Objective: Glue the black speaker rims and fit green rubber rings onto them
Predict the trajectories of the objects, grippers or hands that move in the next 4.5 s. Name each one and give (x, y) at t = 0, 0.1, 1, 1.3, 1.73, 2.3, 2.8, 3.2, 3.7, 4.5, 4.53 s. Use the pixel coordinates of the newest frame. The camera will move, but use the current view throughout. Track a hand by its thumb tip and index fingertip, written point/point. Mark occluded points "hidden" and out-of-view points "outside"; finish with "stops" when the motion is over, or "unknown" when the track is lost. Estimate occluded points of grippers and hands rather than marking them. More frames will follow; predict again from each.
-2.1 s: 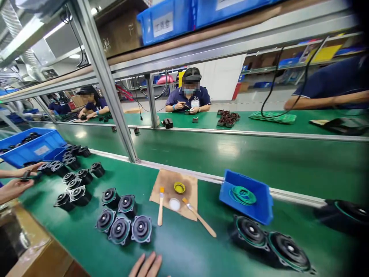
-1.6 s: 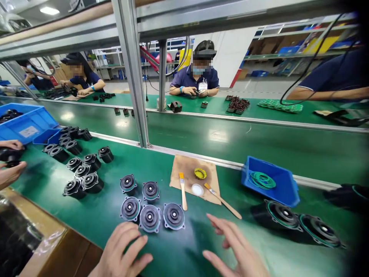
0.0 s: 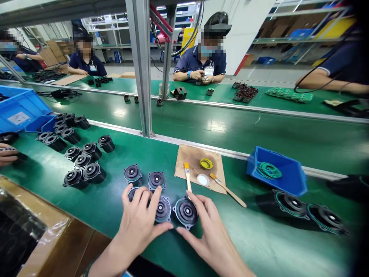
black speaker with green ring: (284, 205) (284, 205) (284, 205) (284, 205) (285, 204) (284, 209) (286, 209) (287, 209) (286, 209) (290, 212) (291, 212)
black speaker with green ring: (323, 219) (323, 219) (323, 219) (323, 219) (331, 224) (329, 230) (330, 232) (330, 234) (333, 236) stops
black round speaker: (186, 212) (187, 212) (175, 201) stops
left hand: (174, 219)/(160, 189) (168, 213)/(162, 189) unknown
right hand: (185, 222)/(187, 193) (185, 222)/(187, 193) (306, 259)/(317, 252) (341, 246)/(349, 227) (320, 230)/(320, 210) (318, 235)/(324, 219) (320, 236)/(323, 218) (318, 237)/(320, 220) (321, 239)/(324, 222) stops

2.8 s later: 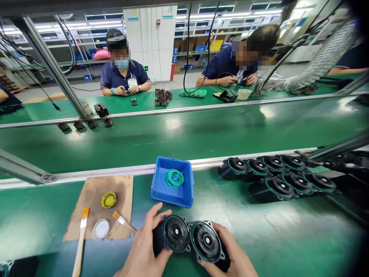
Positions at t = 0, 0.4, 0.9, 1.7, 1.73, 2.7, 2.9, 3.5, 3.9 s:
left hand: (161, 251)/(160, 205) (162, 251)/(160, 205) (163, 248)/(159, 204) (165, 253)/(160, 205) (164, 255)/(161, 205) (170, 253)/(154, 199) (169, 254)/(157, 201) (175, 256)/(159, 202) (171, 251)/(159, 203)

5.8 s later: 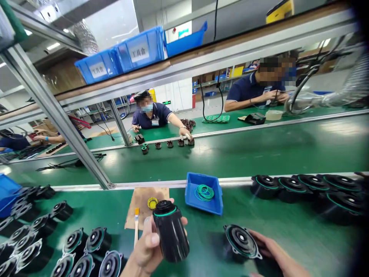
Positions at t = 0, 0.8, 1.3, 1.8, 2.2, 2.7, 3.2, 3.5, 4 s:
black speaker with green ring: (171, 232) outside outside outside outside outside outside (209, 261) (203, 237)
left hand: (157, 241)/(170, 202) outside/(192, 272) outside/(188, 262) outside/(183, 250) outside/(184, 247) outside/(187, 252) outside outside/(200, 246) (208, 251)/(200, 225)

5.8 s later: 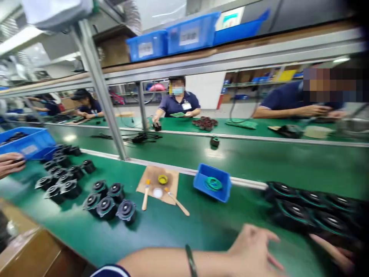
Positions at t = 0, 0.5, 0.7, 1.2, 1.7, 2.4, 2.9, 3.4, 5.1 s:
black round speaker: (127, 212) (127, 212) (127, 212) (127, 212) (137, 210) (137, 211) (138, 212) (135, 208) (134, 208)
small wooden glue brush: (176, 202) (176, 202) (176, 202) (174, 185) (169, 171) (165, 170) (169, 173) (171, 174) (161, 171)
wooden brush with orange bristles: (146, 195) (146, 195) (146, 195) (146, 195) (146, 195) (146, 195) (146, 195) (146, 195) (175, 166)
left hand: outside/(275, 237) (108, 219)/(115, 189) (116, 222)/(132, 196) (130, 222)/(139, 194) (135, 227)/(139, 197) (137, 228)/(140, 201) (134, 228)/(140, 201) (135, 223)/(137, 197) (135, 224)/(137, 198)

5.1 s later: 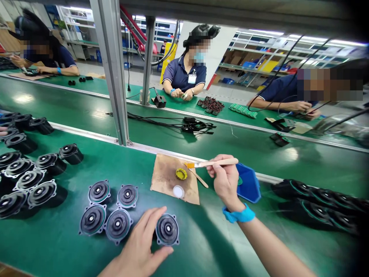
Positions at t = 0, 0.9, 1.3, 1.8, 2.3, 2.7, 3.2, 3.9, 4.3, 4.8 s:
wooden brush with orange bristles: (212, 163) (195, 170) (197, 176) (196, 175) (198, 182) (198, 179) (227, 210) (217, 246) (217, 249) outside
left hand: (164, 244)/(165, 210) (164, 243)/(165, 209) (165, 243)/(165, 209) (165, 244)/(165, 209) (165, 244)/(164, 209) (166, 244)/(164, 208) (161, 242)/(157, 211) (162, 242)/(158, 212) (162, 243)/(158, 212) (161, 243)/(156, 215)
right hand: (214, 163)/(210, 163) (197, 169)/(195, 175) (196, 178)/(186, 181) (201, 177)/(194, 176) (203, 183)/(193, 185) (201, 181)/(193, 181) (236, 207)/(232, 210) (222, 244)/(218, 248) (220, 247)/(216, 250) outside

